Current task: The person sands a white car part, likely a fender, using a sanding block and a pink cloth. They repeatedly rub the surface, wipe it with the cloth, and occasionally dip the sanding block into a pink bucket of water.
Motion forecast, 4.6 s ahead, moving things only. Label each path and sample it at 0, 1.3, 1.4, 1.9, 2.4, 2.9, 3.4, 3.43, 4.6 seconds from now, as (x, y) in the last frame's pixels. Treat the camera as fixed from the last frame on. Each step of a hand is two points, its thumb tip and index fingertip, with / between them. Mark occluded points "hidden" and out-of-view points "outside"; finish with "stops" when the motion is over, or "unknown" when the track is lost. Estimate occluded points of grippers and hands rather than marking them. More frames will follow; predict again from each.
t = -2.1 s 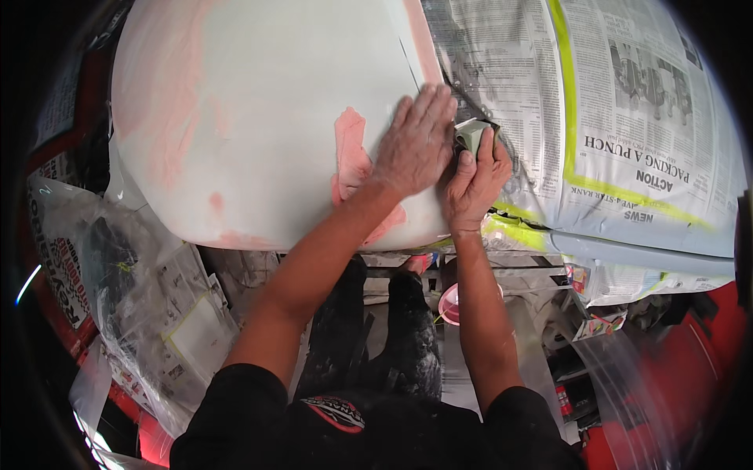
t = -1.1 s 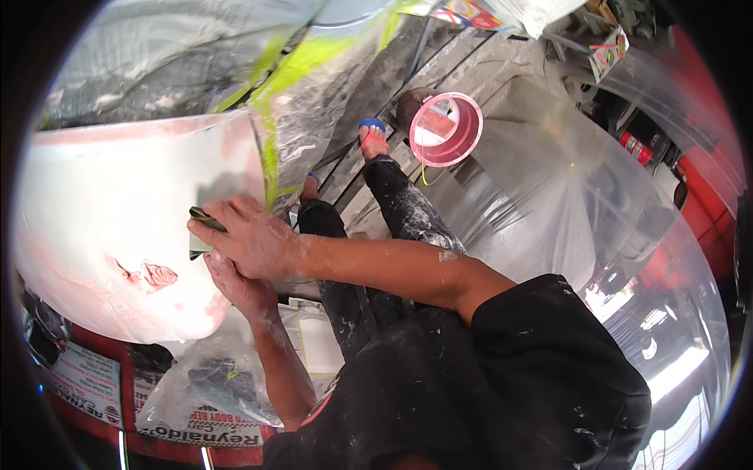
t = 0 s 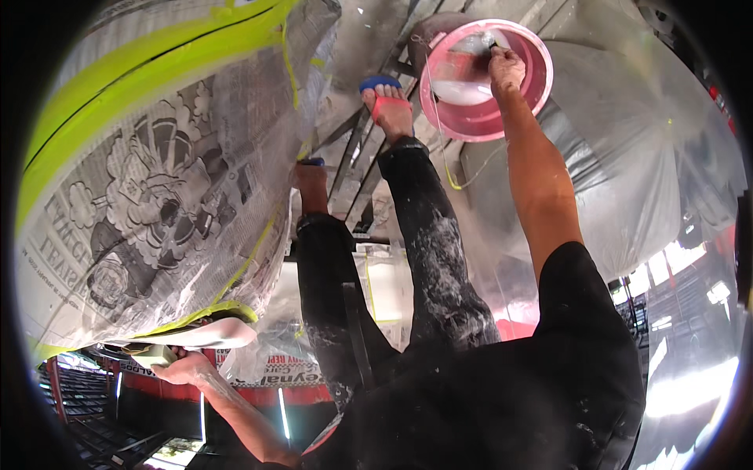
pale green sanding block: (153, 355) (231, 378) (242, 399) (236, 405) (263, 410) (219, 397) (213, 426) (213, 424) (171, 388)
black sandpaper sheet: (133, 349) (244, 322) (261, 353) (218, 371) (208, 374) (182, 369) (186, 393) (188, 392) (158, 356)
black sandpaper sheet: (474, 62) (229, 325) (193, 344) (178, 367) (218, 419) (217, 414) (224, 430) (223, 427) (200, 393)
left hand: (152, 366)/(157, 346) (225, 402)/(212, 348) (246, 424)/(233, 374) (252, 431)/(213, 393) (219, 423)/(206, 408) (229, 417)/(206, 412) (219, 435)/(220, 426) (219, 433)/(219, 423) (200, 394)/(187, 391)
right hand: (492, 48)/(493, 47) (267, 343)/(262, 339) (237, 368)/(229, 363) (196, 379)/(199, 380) (197, 399)/(209, 397) (155, 393)/(188, 382) (174, 428)/(185, 402) (180, 428)/(185, 399) (187, 402)/(149, 373)

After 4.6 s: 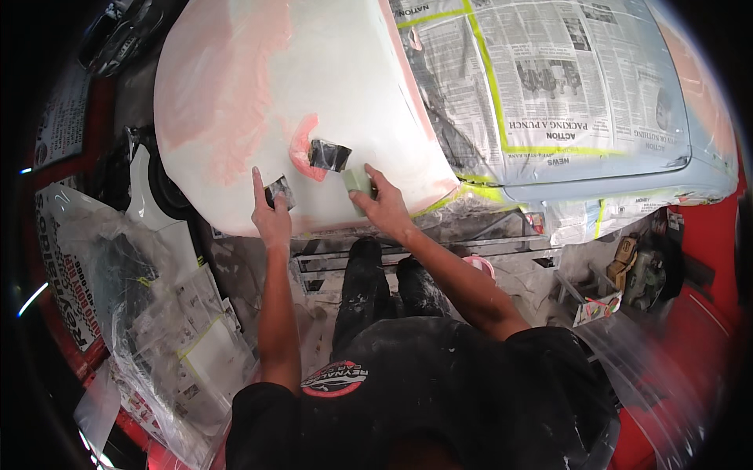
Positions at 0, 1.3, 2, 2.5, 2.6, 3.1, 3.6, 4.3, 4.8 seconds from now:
pale green sanding block: (356, 182) (394, 225) (411, 200) (403, 199) (405, 201) (411, 208) (409, 188) (431, 173) (438, 132)
black sandpaper sheet: (279, 193) (371, 222) (393, 193) (385, 188) (387, 188) (398, 193) (404, 172) (428, 163) (432, 123)
left hand: (283, 194)/(263, 173) (384, 218)/(382, 208) (401, 200)/(395, 185) (381, 193)/(390, 183) (384, 195)/(392, 186) (402, 205)/(404, 194) (404, 187)/(402, 185) (428, 182)/(422, 177) (306, 162)/(296, 145)
right hand: (354, 197)/(370, 166) (392, 241)/(399, 198) (414, 192)/(420, 180) (400, 212)/(417, 183) (397, 214)/(415, 187) (419, 200)/(419, 182) (401, 209)/(423, 166) (425, 190)/(433, 163) (429, 144)/(431, 126)

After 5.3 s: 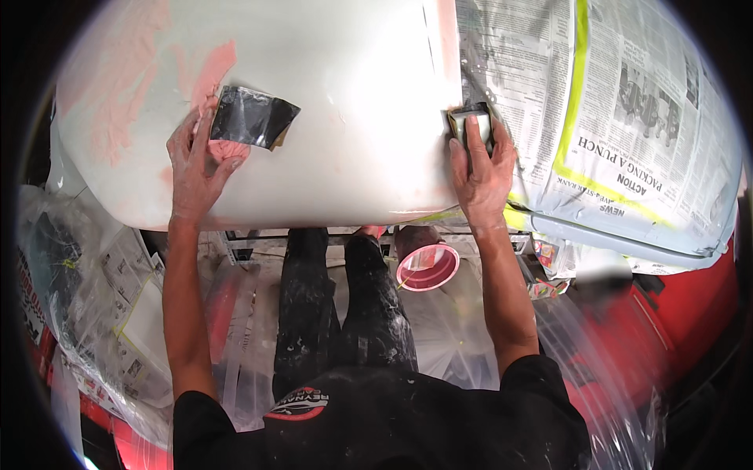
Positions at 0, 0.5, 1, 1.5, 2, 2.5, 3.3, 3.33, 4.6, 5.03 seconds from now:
pale green sanding block: (473, 128) (472, 135) (467, 113) (473, 74) (466, 94) (471, 89) (462, 52) (467, 80) outside outside
black sandpaper sheet: (468, 113) (468, 120) (463, 98) (467, 59) (460, 79) (464, 75) (451, 42) (458, 66) outside outside
pink cloth: (214, 96) (172, 127) (137, 139) outside (217, 2) hidden hidden hidden outside outside
left hand: (237, 149)/(216, 106) (158, 138)/(163, 127) (110, 134)/(121, 116) outside outside outside outside outside outside outside
right hand: (455, 146)/(470, 118) (455, 152)/(470, 124) (449, 135)/(464, 102) (453, 94)/(464, 62) (448, 113)/(460, 79) (453, 107)/(464, 74) (448, 73)/(456, 42) (450, 87)/(458, 54) outside outside

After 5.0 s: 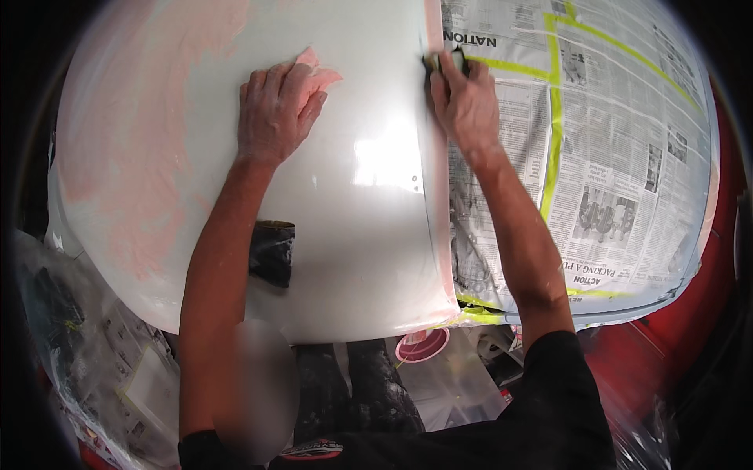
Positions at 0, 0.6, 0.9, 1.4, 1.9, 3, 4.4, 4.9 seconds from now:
pale green sanding block: (448, 65) (449, 50) (443, 68) (444, 17) outside (433, 25) (431, 4) outside
black sandpaper sheet: (433, 61) (435, 48) (451, 58) (430, 14) outside (420, 22) (418, 3) outside
pink cloth: (312, 78) (317, 78) (416, 49) (292, 27) (289, 25) (277, 35) (279, 32) (283, 32)
left hand: (318, 93)/(312, 66) (321, 99)/(323, 76) (401, 51)/(409, 41) (301, 38)/(293, 14) (287, 32)/(282, 3) (276, 45)/(273, 15) stops
right hand: (439, 80)/(446, 57) (435, 66)/(441, 41) (440, 79)/(442, 50) (435, 27)/(441, 7) (435, 10)/outside (422, 27)/(423, 5) (422, 13)/outside (428, 1)/outside

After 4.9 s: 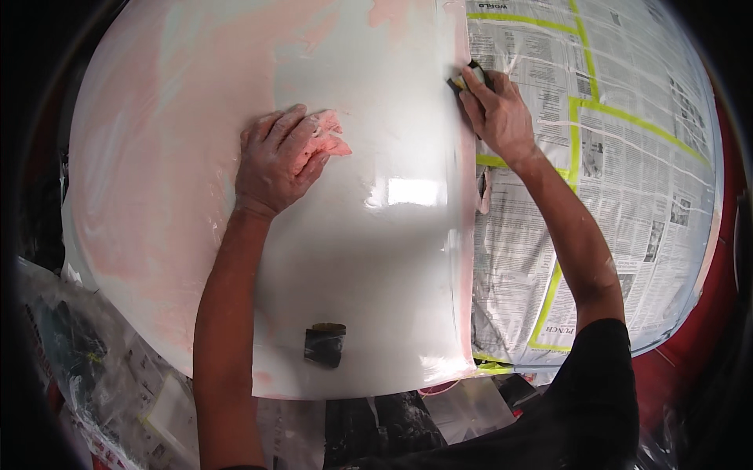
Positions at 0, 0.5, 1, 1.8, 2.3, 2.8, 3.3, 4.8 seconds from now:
pale green sanding block: (471, 79) (471, 49) (478, 16) (465, 47) (471, 13) (472, 22) (470, 54) hidden
black sandpaper sheet: (458, 80) (458, 49) (466, 17) (451, 47) (459, 16) (460, 24) (458, 54) hidden
pink cloth: (322, 137) (325, 139) (339, 131) (322, 136) (331, 134) stops
left hand: (320, 149)/(314, 119) (324, 150)/(318, 121) (340, 147)/(335, 119) (320, 151)/(316, 119) (330, 149)/(324, 118) (327, 147)/(325, 116) (323, 145)/(320, 117) (325, 140)/(322, 111)
right hand: (464, 93)/(461, 69) (465, 60)/(464, 38) (473, 27)/(476, 8) (460, 59)/(460, 37) (466, 24)/(465, 10) (466, 30)/(472, 18) (466, 63)/(471, 46) (468, 47)/(471, 36)

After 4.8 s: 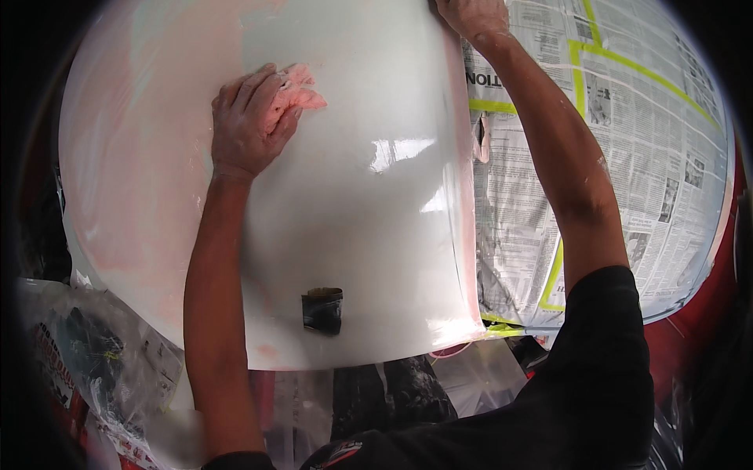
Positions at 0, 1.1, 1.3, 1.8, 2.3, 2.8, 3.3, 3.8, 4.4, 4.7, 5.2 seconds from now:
pale green sanding block: hidden (433, 60) (437, 12) (434, 35) (453, 156) (431, 41) (439, 9) outside outside outside hidden
black sandpaper sheet: hidden (419, 60) (424, 13) (420, 38) (441, 153) (416, 42) (423, 9) outside outside outside outside
pink cloth: (296, 93) (277, 103) (288, 96) (283, 100) (279, 95) (276, 94) (287, 95) (296, 92) (281, 103) (304, 94) (294, 95)
left hand: (291, 104)/(281, 75) (275, 115)/(267, 87) (282, 110)/(274, 82) (282, 113)/(271, 85) (273, 106)/(265, 78) (270, 105)/(262, 76) (286, 108)/(276, 78) (293, 102)/(282, 74) (279, 119)/(268, 91) (301, 109)/(289, 80) (291, 115)/(281, 86)
right hand: outside (429, 83)/(428, 53) (432, 29)/(431, 7) (431, 53)/(428, 24) (450, 178)/(449, 146) (421, 54)/(425, 32) (431, 21)/outside outside outside outside outside

